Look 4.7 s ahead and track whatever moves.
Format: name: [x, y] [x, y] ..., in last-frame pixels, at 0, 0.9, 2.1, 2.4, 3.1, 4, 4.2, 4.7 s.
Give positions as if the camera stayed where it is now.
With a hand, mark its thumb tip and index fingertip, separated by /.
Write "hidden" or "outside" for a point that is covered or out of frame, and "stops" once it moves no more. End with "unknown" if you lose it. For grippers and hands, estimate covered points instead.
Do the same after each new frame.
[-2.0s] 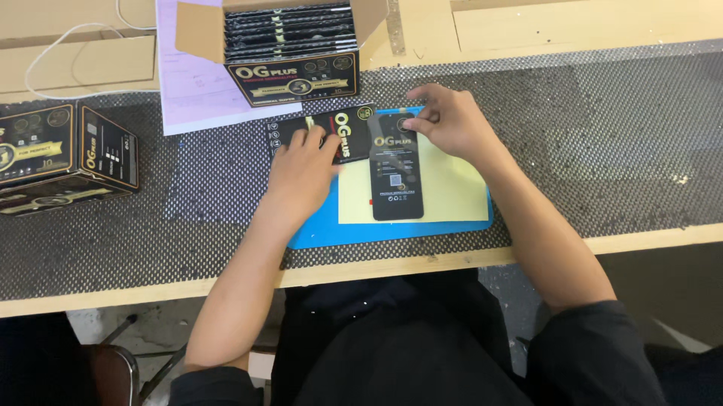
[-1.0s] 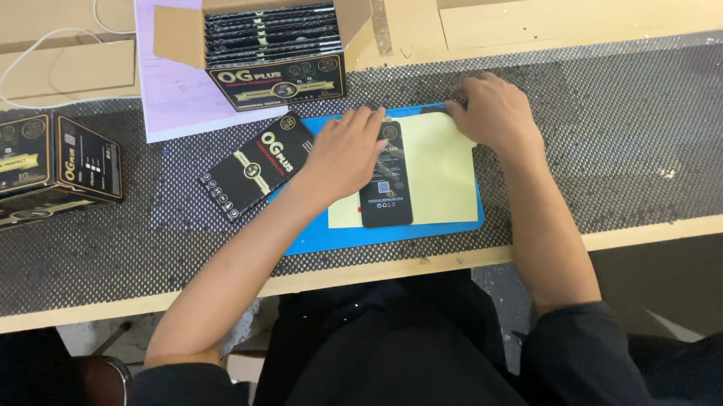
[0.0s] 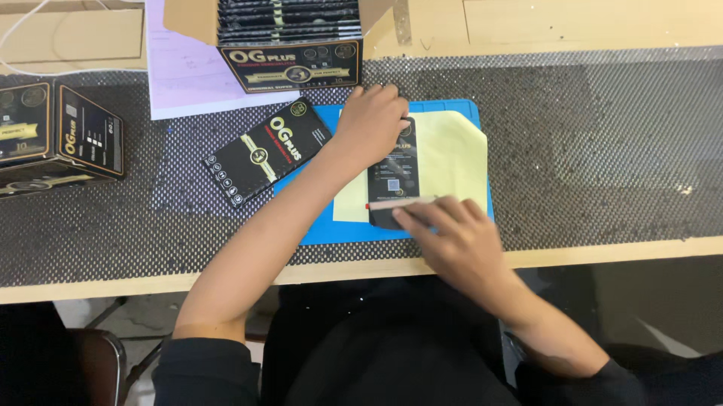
phone screen panel: [393, 173] [397, 175] [390, 160] [394, 170] [394, 170] [363, 153] [341, 113] [322, 113]
black squeegee with pale edge: [404, 212] [411, 233] [384, 177] [378, 146] [448, 99] [463, 124] stops
yellow sticker backing sheet: [423, 167] [423, 167] [423, 167] [423, 167] [423, 167] [423, 167] [423, 167] [415, 180]
left hand: [406, 129]/[403, 125] [410, 118]/[407, 114] [388, 114]/[378, 115] [390, 211]/[385, 209] [376, 138]/[362, 131] [367, 122]/[360, 152] [329, 86]/[345, 97] [304, 83]/[324, 81]
right hand: [418, 230]/[402, 221] [419, 256]/[399, 241] [412, 190]/[391, 180] [405, 151]/[389, 151] [453, 109]/[451, 87] [398, 137]/[376, 118] [405, 116]/[399, 106] [392, 137]/[386, 130]

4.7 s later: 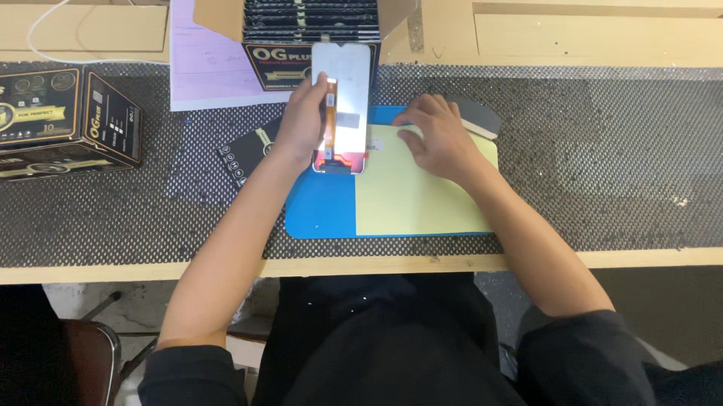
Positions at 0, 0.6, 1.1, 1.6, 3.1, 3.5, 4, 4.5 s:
phone screen panel: [341, 108] [364, 139] [372, 130] [372, 137] [362, 112] [395, 123] [407, 127] [407, 122]
yellow sticker backing sheet: [423, 180] [432, 173] [469, 142] [461, 100] [434, 117] stops
small white barcode sticker: [375, 145] hidden hidden hidden [415, 101] [415, 115] [411, 122] [413, 117]
left hand: [323, 81]/[340, 81] [368, 109]/[383, 105] [360, 98]/[380, 111] [360, 111]/[376, 102] [352, 104]/[350, 95] [370, 112]/[380, 81] [404, 158]/[381, 79] [408, 157]/[377, 84]
right hand: [402, 139]/[397, 132] [433, 116]/[418, 109] [417, 123]/[421, 116] [401, 126]/[410, 112] [417, 119]/[428, 118] [421, 124]/[429, 101] [417, 126]/[425, 120] [413, 120]/[434, 92]

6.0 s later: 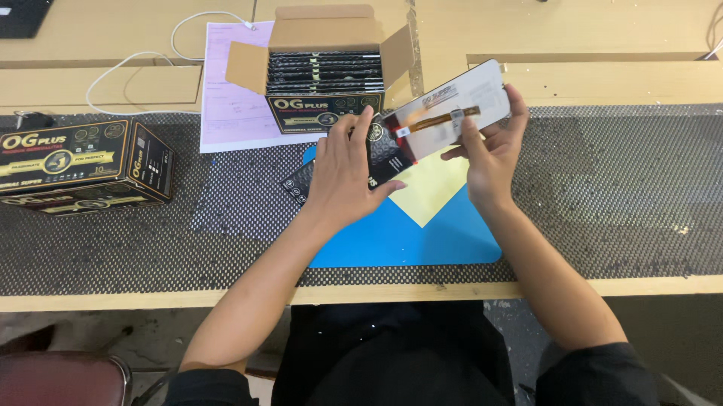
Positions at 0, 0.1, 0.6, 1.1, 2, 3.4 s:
black OG Plus sleeve: [348, 165] [347, 166] [367, 163] [322, 32] hidden hidden
OG Plus carton of sleeves: [325, 89] [325, 89] [325, 89] [325, 89] [328, 76] [409, 176]
left hand: [405, 189]/[371, 111] [407, 187]/[375, 113] [365, 151]/[366, 123] [316, 42]/[323, 21] [338, 117]/[337, 82] [373, 161]/[358, 142]
right hand: [473, 127]/[514, 95] [457, 132]/[491, 99] [416, 163]/[416, 144] [435, 115]/[439, 90] [352, 122]/[360, 68] [452, 161]/[468, 147]

